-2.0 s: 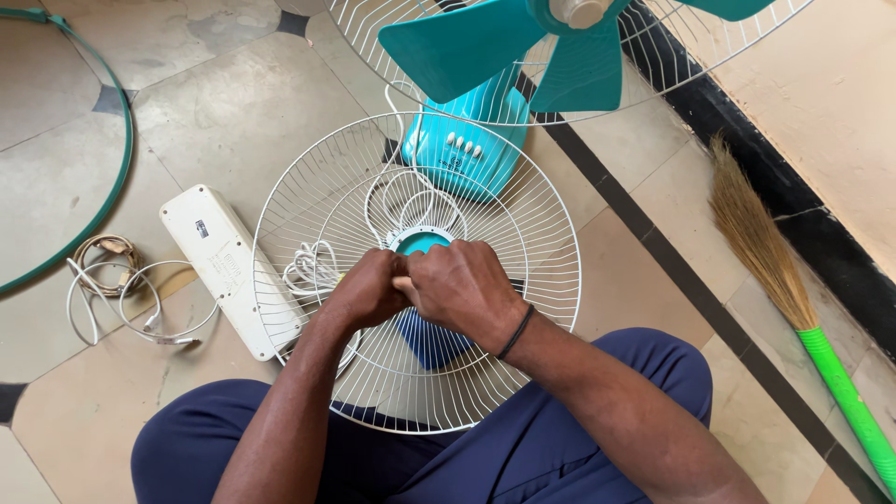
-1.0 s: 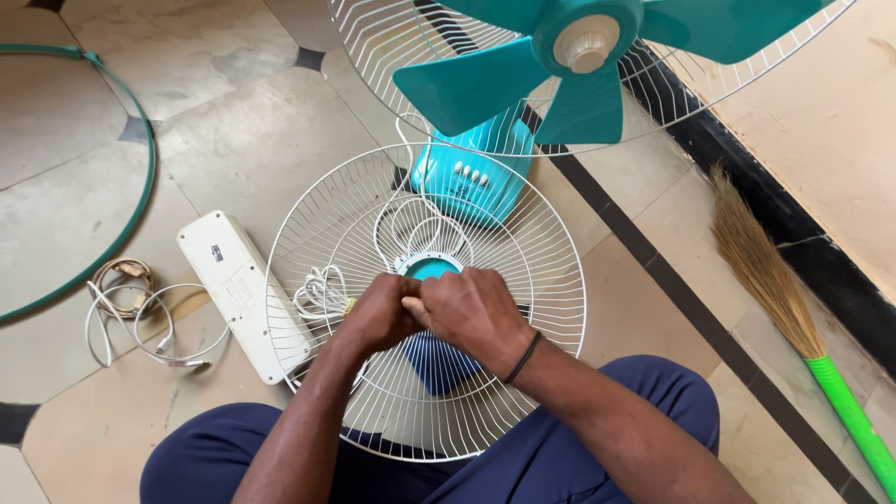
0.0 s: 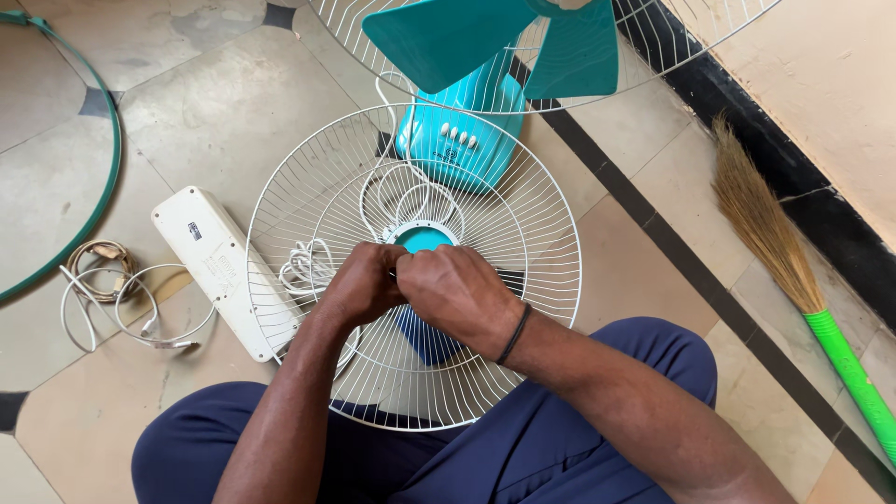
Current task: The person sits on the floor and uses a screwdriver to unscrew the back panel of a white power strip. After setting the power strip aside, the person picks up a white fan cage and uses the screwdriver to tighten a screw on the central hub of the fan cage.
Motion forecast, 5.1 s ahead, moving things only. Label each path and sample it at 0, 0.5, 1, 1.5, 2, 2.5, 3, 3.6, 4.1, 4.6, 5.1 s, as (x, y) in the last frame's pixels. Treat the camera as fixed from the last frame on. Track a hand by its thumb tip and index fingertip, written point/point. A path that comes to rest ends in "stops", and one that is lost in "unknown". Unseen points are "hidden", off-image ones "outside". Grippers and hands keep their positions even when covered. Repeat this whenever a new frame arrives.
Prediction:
left hand: (418, 296)/(406, 285) (413, 288)/(408, 282) (423, 278)/(411, 272) (429, 276)/(423, 269) (423, 289)/(417, 278) (420, 283)/(405, 275) (428, 284)/(413, 275) (425, 288)/(417, 275) (422, 289)/(419, 281) (427, 286)/(423, 278) (429, 286)/(420, 276)
right hand: (413, 274)/(423, 276) (412, 267)/(431, 275) (399, 264)/(430, 275) (401, 274)/(412, 248) (413, 275)/(438, 271) (393, 266)/(434, 280) (420, 272)/(422, 264) (417, 267)/(430, 272) (398, 274)/(442, 276) (409, 279)/(427, 266) (423, 269)/(439, 270)

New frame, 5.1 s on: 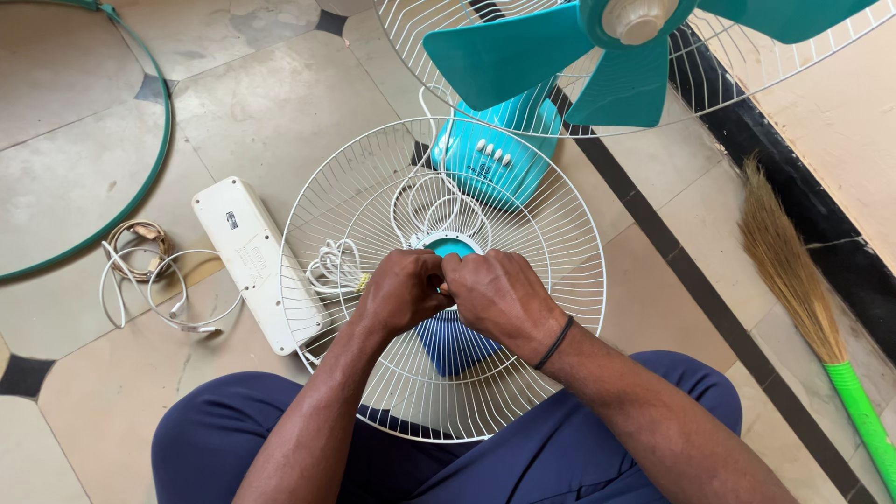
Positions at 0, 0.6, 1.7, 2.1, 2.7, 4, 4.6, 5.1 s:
red-handled screwdriver: (444, 284) (439, 278) (443, 288) (454, 274) (530, 230) (517, 235) (511, 239) (491, 242)
left hand: (456, 297)/(448, 286) (440, 298)/(439, 292) (456, 297)/(443, 297) (453, 304)/(450, 279) (462, 297)/(456, 268) (488, 309)/(477, 276) (490, 301)/(479, 272) (493, 259)/(488, 259)
right hand: (453, 280)/(469, 282) (429, 284)/(464, 281) (448, 281)/(471, 285) (439, 278)/(469, 278) (514, 227)/(544, 239) (499, 234)/(533, 244) (492, 238)/(523, 246) (469, 243)/(511, 250)

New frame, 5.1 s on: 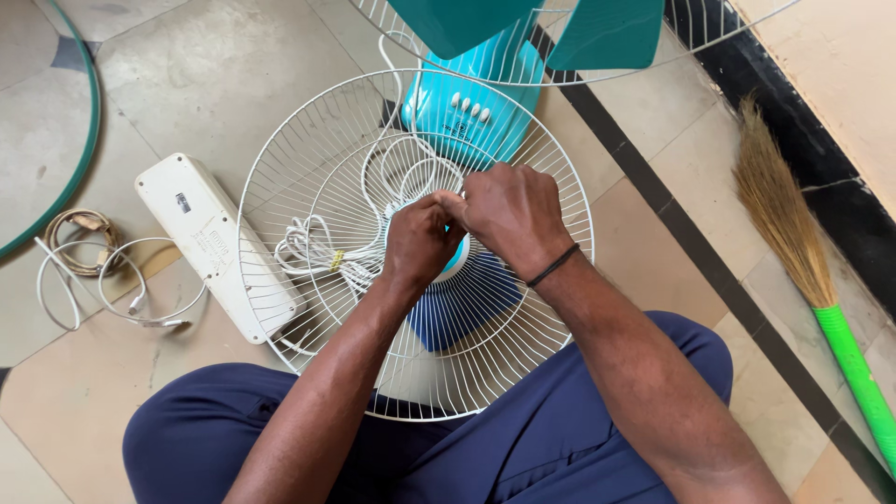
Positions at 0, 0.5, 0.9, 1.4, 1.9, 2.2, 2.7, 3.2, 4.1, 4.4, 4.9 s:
left hand: (465, 218)/(460, 219) (474, 218)/(460, 220) (470, 217)/(457, 223) (469, 217)/(461, 211) (467, 218)/(475, 200) (468, 214)/(470, 216) (473, 217)/(472, 202) (469, 219)/(463, 211) stops
right hand: (436, 202)/(482, 208) (472, 202)/(482, 204) (471, 198)/(483, 206) (457, 200)/(480, 194) (457, 193)/(484, 195) (455, 192)/(487, 210) (461, 199)/(481, 200) (473, 215)/(470, 207) (473, 205)/(476, 204) (474, 209)/(477, 210) (460, 205)/(484, 205)

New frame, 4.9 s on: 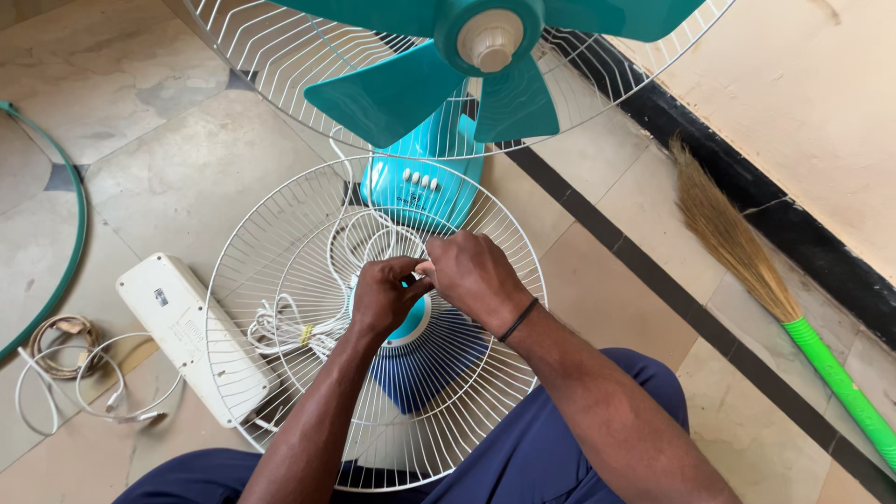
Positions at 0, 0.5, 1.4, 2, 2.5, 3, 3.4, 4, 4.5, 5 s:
right hand: (418, 268)/(442, 265) (434, 272)/(435, 271) (425, 267)/(433, 267) (431, 285)/(427, 286) (423, 274)/(423, 268) (432, 281)/(430, 279) (438, 270)/(430, 270) (437, 272)/(434, 263) (418, 264)/(441, 274) (431, 263)/(440, 263)

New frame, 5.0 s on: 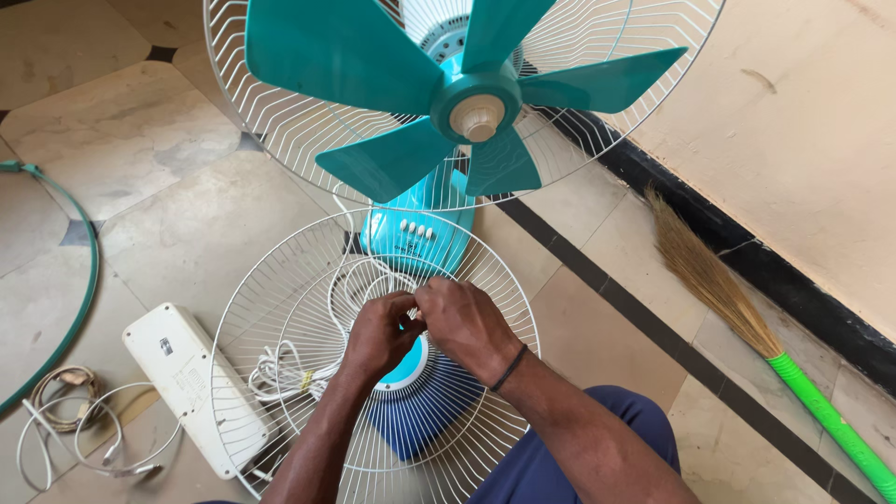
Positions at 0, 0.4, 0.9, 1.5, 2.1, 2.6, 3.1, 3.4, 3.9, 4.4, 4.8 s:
red-handled screwdriver: (419, 307) (419, 307) (418, 320) (414, 309) (416, 306) (390, 318) (418, 306) (417, 306) (410, 303) (419, 299) (396, 321)
white wire fan cage with teal hub: (385, 356) (381, 356) (386, 366) (383, 353) (384, 353) (365, 367) (383, 349) (386, 351) (393, 350) (386, 354) (378, 360)
left hand: (426, 323)/(427, 312) (431, 321)/(423, 318) (425, 327)/(423, 318) (429, 316)/(422, 307) (429, 316)/(420, 305) (400, 325)/(400, 310) (426, 319)/(422, 302) (426, 317)/(416, 315) (413, 320)/(419, 307) (425, 318)/(424, 309) (408, 324)/(404, 319)
right hand: (424, 307)/(433, 306) (415, 302)/(442, 310) (426, 312)/(422, 312) (423, 311)/(422, 299) (410, 299)/(434, 299) (393, 312)/(396, 304) (414, 304)/(434, 293) (413, 302)/(432, 293) (402, 306)/(423, 298) (412, 305)/(433, 299) (397, 317)/(407, 308)

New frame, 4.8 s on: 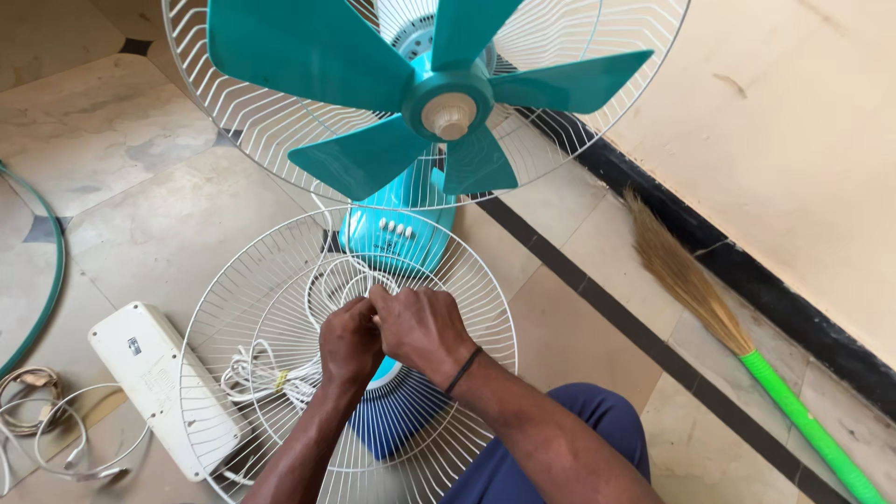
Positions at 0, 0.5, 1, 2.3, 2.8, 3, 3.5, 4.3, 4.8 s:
red-handled screwdriver: (378, 315) (391, 296) (397, 300) (399, 302) (411, 287) (408, 282) (364, 289) (355, 296) (355, 296)
white wire fan cage with teal hub: (361, 354) (370, 340) (370, 345) (383, 344) (384, 344) (384, 344) (372, 342) stops
left hand: (392, 318)/(388, 313) (414, 304)/(403, 307) (415, 309)/(410, 299) (408, 314)/(402, 301) (278, 293)/(272, 288) (330, 329)/(320, 326) (344, 323)/(332, 326) stops
right hand: (379, 311)/(388, 302) (389, 292)/(414, 299) (413, 299)/(411, 297) (409, 295)/(412, 299) (405, 288)/(422, 292) (398, 291)/(408, 274) (354, 299)/(356, 280) (346, 305)/(348, 285) (345, 307)/(347, 287)

